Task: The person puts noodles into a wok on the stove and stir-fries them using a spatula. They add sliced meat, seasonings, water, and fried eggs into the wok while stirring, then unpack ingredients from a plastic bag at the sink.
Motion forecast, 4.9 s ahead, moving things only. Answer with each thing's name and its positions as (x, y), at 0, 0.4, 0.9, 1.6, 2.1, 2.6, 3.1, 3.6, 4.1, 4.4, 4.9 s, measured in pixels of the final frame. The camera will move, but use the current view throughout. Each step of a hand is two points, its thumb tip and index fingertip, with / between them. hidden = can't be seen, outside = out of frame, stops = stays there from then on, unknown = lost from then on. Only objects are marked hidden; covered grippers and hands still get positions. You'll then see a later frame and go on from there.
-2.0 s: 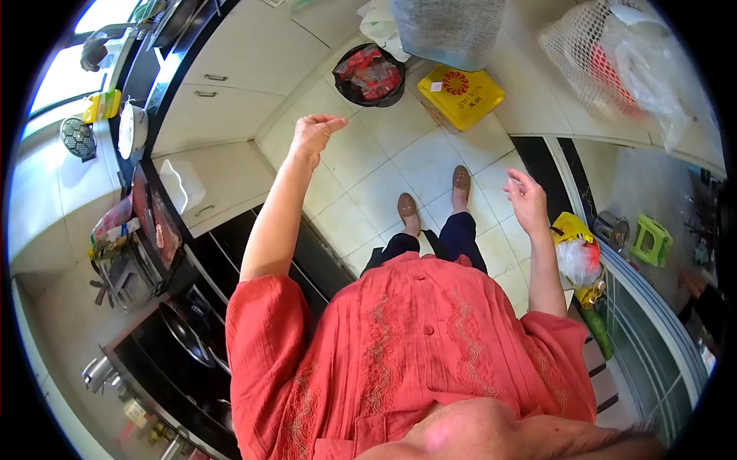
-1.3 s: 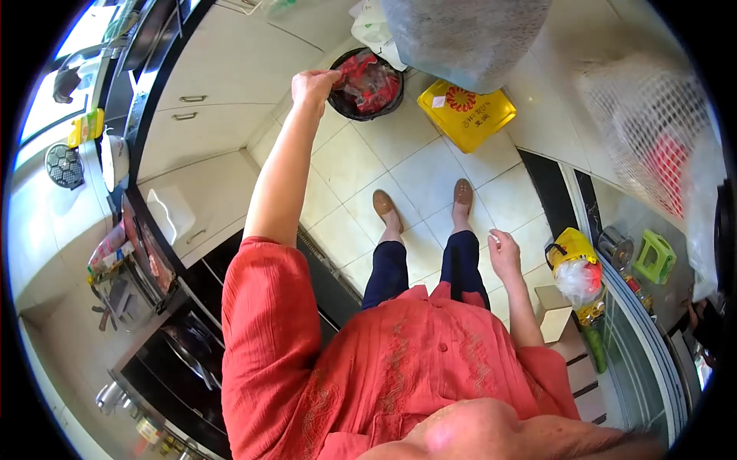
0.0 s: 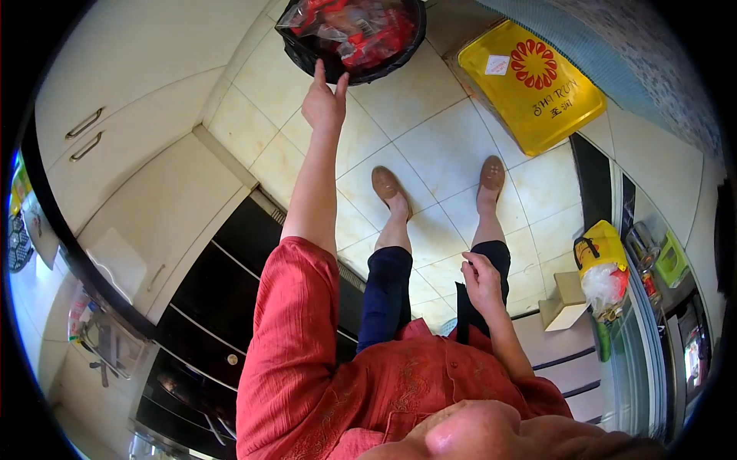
left hand: (349, 78)/(315, 62) (345, 141)/(326, 116) (268, 190)/(274, 191) (151, 452)/(141, 438) (131, 423)/(130, 427) (103, 429)/(85, 424) (83, 386)/(67, 386) (62, 332)/(66, 331) (41, 299)/(43, 297) (34, 284)/(35, 283) (43, 296)/(43, 293)
right hand: (465, 266)/(466, 255) (456, 268)/(457, 256) (447, 295)/(448, 277) unknown

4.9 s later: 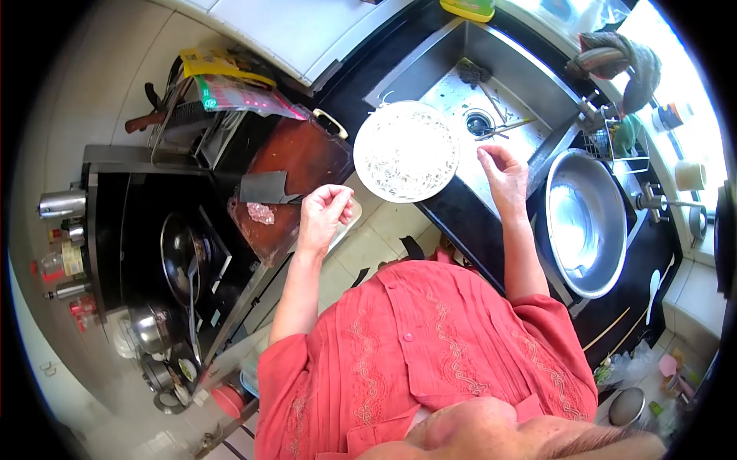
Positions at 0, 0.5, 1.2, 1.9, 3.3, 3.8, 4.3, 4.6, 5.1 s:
white bowl of noodles: (405, 151) (405, 151) (405, 151) (405, 151) (378, 158) (276, 218) (217, 258) (199, 263) (199, 255)
handful of white noodles: hidden hidden hidden hidden hidden (293, 206) (195, 242) (159, 246) (139, 260)
left hand: (347, 191)/(352, 196) (350, 162)/(348, 157) (371, 178)/(367, 175) (402, 181)/(414, 140) (380, 177)/(399, 154) (261, 239)/(262, 215) (179, 276)/(166, 254) (151, 273)/(141, 255) (132, 274)/(122, 256)
right hand: (480, 154)/(480, 149) (475, 153)/(476, 149) (474, 153)/(471, 152) (482, 159)/(480, 158) (419, 184)/(419, 155) (304, 239)/(302, 212) (230, 276)/(228, 256) (208, 279)/(207, 262) (211, 272)/(209, 257)

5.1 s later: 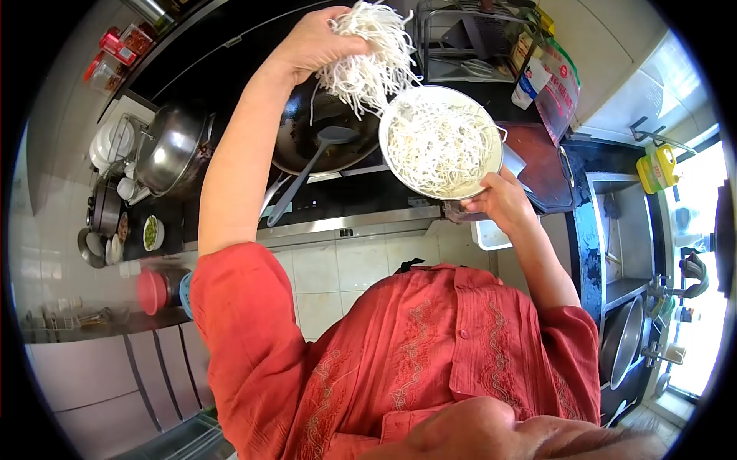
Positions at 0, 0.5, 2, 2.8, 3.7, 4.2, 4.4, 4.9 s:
white bowl of noodles: (440, 143) (469, 147) (503, 198) (486, 200) (468, 200) (460, 186) (450, 178) (444, 161)
handful of white noodles: (368, 55) (304, 72) (337, 115) stops
handful of white noodles: hidden hidden hidden hidden (488, 198) (453, 133) (426, 104) (320, 49)
left hand: (373, 51)/(363, 23) (306, 67)/(292, 48) (490, 200)/(511, 163) (490, 191)/(494, 167) (472, 200)/(481, 182) (458, 139)/(458, 123) (431, 109)/(431, 94) (320, 43)/(321, 31)
right hand: (483, 181)/(474, 162) (504, 189)/(499, 173) (537, 237)/(532, 214) (525, 239)/(519, 215) (507, 232)/(501, 207) (505, 218)/(496, 195) (495, 211)/(487, 187) (487, 195)/(479, 175)

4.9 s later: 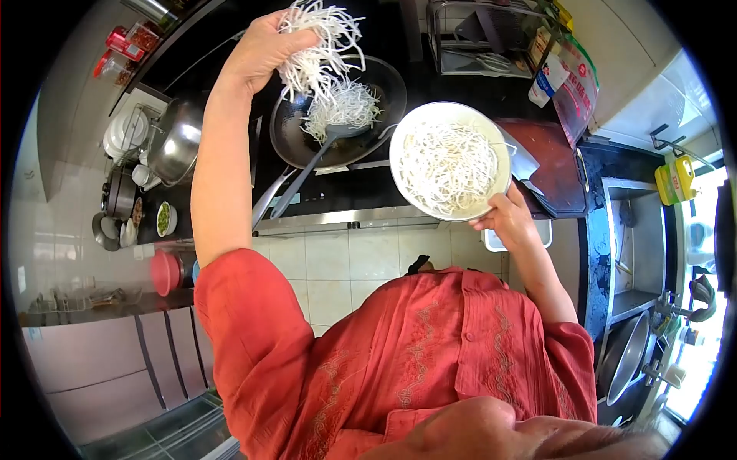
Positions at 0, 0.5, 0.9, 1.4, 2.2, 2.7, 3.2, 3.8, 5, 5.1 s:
white bowl of noodles: (450, 160) (509, 167) (538, 163) (569, 141) (504, 124) stops
handful of white noodles: (318, 46) (316, 105) hidden hidden hidden hidden hidden hidden hidden hidden
dark wok with steel handle: (337, 113) (337, 113) (337, 113) (337, 113) (337, 113) (262, 121) (271, 118) stops
gray spatula: (310, 164) (310, 164) (310, 164) (310, 164) (310, 164) (310, 164) (286, 118) (315, 97) (285, 138) (283, 127)
left hand: (317, 40)/(319, 27) (302, 92)/(306, 85) (381, 118)/(382, 119) (471, 170)/(471, 173) (283, 207)/(286, 208) (205, 205)/(200, 195) (221, 207)/(220, 190) stops
right hand: (492, 198)/(487, 175) (531, 220)/(533, 201) (536, 203)/(548, 193) (571, 173)/(580, 168) (387, 156)/(389, 149) (229, 200)/(216, 189) (271, 126)/(267, 120) (302, 105)/(306, 109) (262, 152)/(262, 150) (265, 145)/(264, 143)

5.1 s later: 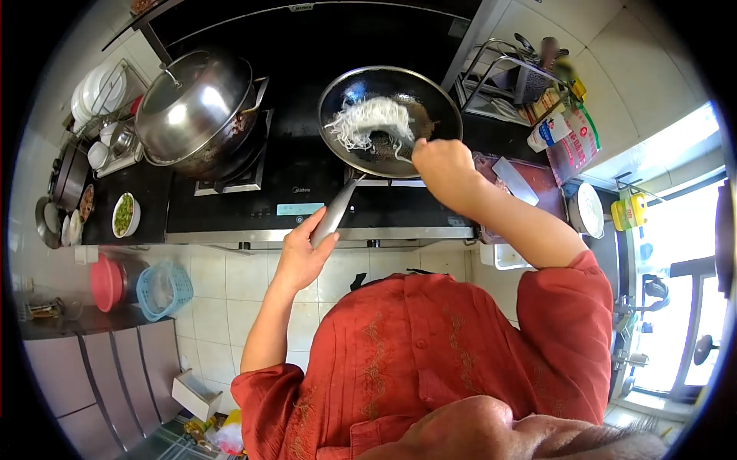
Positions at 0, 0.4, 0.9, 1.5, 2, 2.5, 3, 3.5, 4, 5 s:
gray spatula: (403, 141) (454, 112) (396, 121) (382, 121) (431, 155) (418, 98) (410, 131) (419, 113) (416, 110) (411, 148)
left hand: (336, 236)/(325, 210) (333, 236)/(321, 209) (337, 236)/(325, 209) (340, 237)/(327, 211) (339, 235)/(329, 209) (335, 225)/(332, 203) (336, 221)/(334, 201) (352, 226)/(347, 204) stops
right hand: (437, 171)/(432, 166) (483, 114)/(485, 118) (440, 137)/(437, 131) (420, 157)/(415, 153) (489, 172)/(478, 157) (462, 116)/(461, 113) (449, 138)/(448, 135) (462, 133)/(463, 131) (446, 121)/(446, 134) (464, 164)/(460, 161)

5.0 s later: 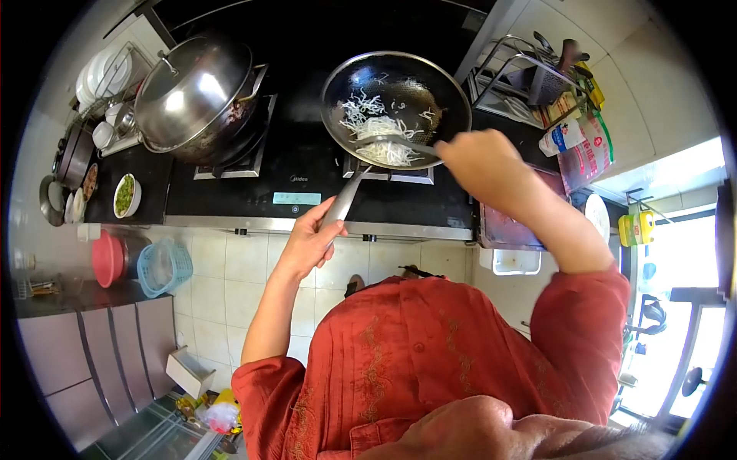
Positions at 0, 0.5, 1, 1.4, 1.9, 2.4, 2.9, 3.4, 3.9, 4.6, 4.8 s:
gray spatula: (409, 144) (414, 153) (449, 98) (409, 124) (413, 126) (414, 136) (432, 165) (432, 165) hidden hidden hidden
large steel basin: hidden hidden hidden hidden hidden hidden (589, 365) (589, 365) (591, 374) (570, 426) (579, 424)
left hand: (343, 222)/(340, 199) (343, 223)/(340, 199) (343, 223)/(338, 199) (343, 222)/(338, 199) (343, 224)/(341, 199) (343, 227)/(342, 202) (444, 260)/(459, 240) (556, 317)/(560, 309) (594, 343)/(594, 341) (588, 343)/(585, 343) (590, 341)/(586, 342)
right hand: (461, 165)/(457, 162) (462, 185)/(459, 180) (483, 111)/(483, 113) (462, 143)/(456, 131) (453, 178)/(450, 166) (453, 176)/(447, 154) (490, 247)/(504, 226) (580, 389)/(569, 390) (574, 399)/(573, 398) (545, 441)/(538, 442) (555, 441)/(548, 446)

